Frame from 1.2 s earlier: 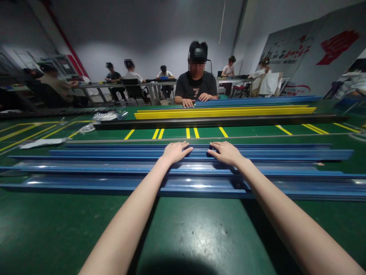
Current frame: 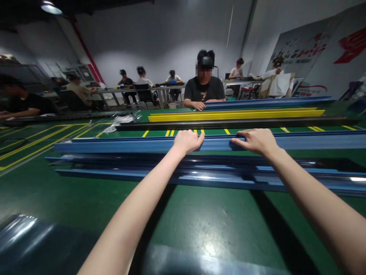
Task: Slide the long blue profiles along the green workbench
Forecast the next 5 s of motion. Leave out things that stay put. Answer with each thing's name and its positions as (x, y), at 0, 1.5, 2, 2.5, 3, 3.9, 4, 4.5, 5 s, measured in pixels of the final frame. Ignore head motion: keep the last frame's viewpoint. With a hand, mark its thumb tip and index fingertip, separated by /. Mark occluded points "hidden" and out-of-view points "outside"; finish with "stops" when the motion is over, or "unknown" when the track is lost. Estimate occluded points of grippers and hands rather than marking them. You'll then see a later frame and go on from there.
long blue channel profile: (210, 143) (207, 212) (194, 211) (169, 211) (150, 210) (110, 216) (109, 216) (109, 216) (116, 219)
left hand: (203, 134)/(194, 140) (190, 200)/(184, 197) (186, 202)/(183, 197) (162, 202)/(164, 196) (185, 206)/(189, 196) (158, 198)/(158, 198) (160, 198)/(159, 200) (208, 206)/(206, 203) (205, 203)/(202, 204)
right hand: (230, 141)/(237, 135) (228, 216)/(240, 207) (226, 221)/(237, 206) (238, 215)/(242, 205) (228, 206)/(234, 209) (252, 208)/(254, 212) (251, 208)/(254, 212) (230, 204)/(231, 206) (233, 206)/(235, 207)

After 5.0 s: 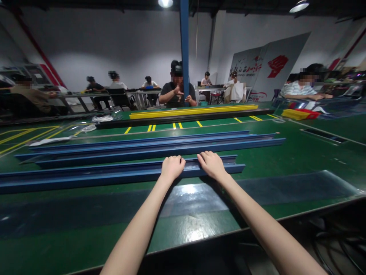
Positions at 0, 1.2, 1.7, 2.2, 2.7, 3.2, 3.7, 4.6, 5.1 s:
clear plastic film strip: (183, 200) (183, 200) (183, 200) (181, 198) (180, 198) (179, 197) (171, 183) (168, 172) (167, 171)
left hand: (182, 158)/(181, 163) (182, 160)/(180, 163) (182, 160)/(182, 161) (208, 180)/(202, 182) (207, 178)/(199, 179) (207, 176)/(199, 179) (199, 166)/(191, 171) (197, 167)/(198, 162) (196, 167)/(196, 161)
right hand: (198, 155)/(201, 159) (211, 159)/(210, 159) (212, 159)/(211, 159) (212, 159)/(210, 158) (212, 159)/(210, 159) (212, 159)/(210, 159) (209, 163)/(209, 166) (222, 155)/(221, 158) (228, 153)/(226, 152)

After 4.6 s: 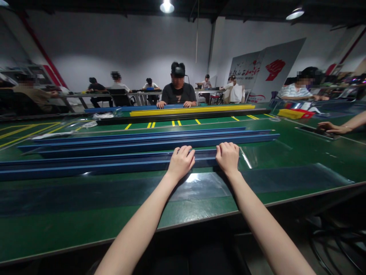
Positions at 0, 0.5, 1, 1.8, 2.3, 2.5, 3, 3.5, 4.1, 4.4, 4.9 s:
clear plastic film strip: (166, 162) (165, 161) (165, 163) (163, 161) (162, 159) (162, 159) (156, 159) (150, 159) (145, 160) (143, 160) (140, 160)
left hand: (194, 157)/(195, 153) (193, 158)/(193, 153) (193, 158)/(193, 155) (194, 159)/(193, 155) (193, 158)/(191, 153) (193, 157)/(191, 153) (192, 157)/(190, 153) (188, 152)/(183, 156) (195, 157)/(192, 157) (189, 151)/(183, 156) (198, 162)/(197, 156)
right hand: (218, 147)/(217, 150) (223, 144)/(221, 144) (200, 158)/(198, 150) (210, 151)/(209, 147) (205, 153)/(203, 148) (202, 153)/(200, 152) (215, 153)/(210, 150) (220, 147)/(221, 154) (210, 150)/(211, 155) (220, 146)/(221, 153) (205, 153)/(205, 155)

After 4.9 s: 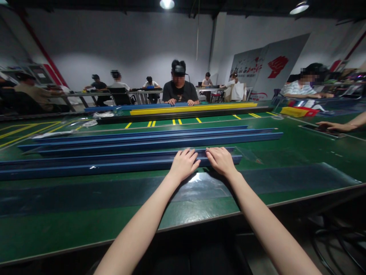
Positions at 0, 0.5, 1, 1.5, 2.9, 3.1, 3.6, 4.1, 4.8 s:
clear plastic film strip: (140, 159) (138, 158) (135, 159) (134, 158) (126, 159) (125, 159) stops
left hand: (199, 161)/(198, 155) (193, 152)/(187, 156) (197, 156)/(194, 153) (199, 159)/(195, 154) (197, 156)/(191, 156) (195, 154)/(188, 156) (203, 163)/(200, 156) (200, 159)/(194, 157) (197, 160)/(198, 157)
right hand: (207, 153)/(206, 155) (219, 146)/(218, 152) (212, 150)/(213, 154) (213, 149)/(213, 153) (223, 145)/(221, 151) (222, 146)/(222, 152) (214, 149)/(213, 154) (221, 147)/(221, 153) (239, 145)/(232, 146)

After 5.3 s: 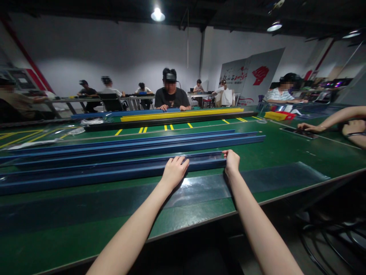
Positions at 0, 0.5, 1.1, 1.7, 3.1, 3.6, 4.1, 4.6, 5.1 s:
right hand: (228, 149)/(220, 151) (227, 151)/(222, 153) (222, 153)/(224, 158) (222, 155)/(223, 159) (222, 156)/(224, 159) (222, 157)/(225, 160) (222, 156)/(225, 160) (222, 157)/(225, 161) (222, 158)/(226, 163)

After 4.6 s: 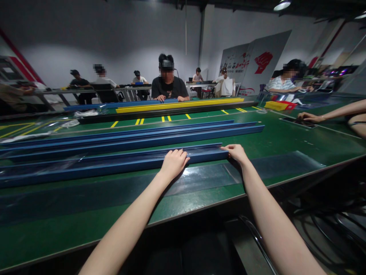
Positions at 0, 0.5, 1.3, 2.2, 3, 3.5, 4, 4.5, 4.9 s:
right hand: (220, 148)/(223, 151) (220, 148)/(224, 153) (219, 149)/(223, 153) (219, 149)/(222, 153) (218, 149)/(222, 153) (219, 149)/(223, 153) (219, 148)/(223, 152) (225, 140)/(224, 148) (218, 144)/(222, 152)

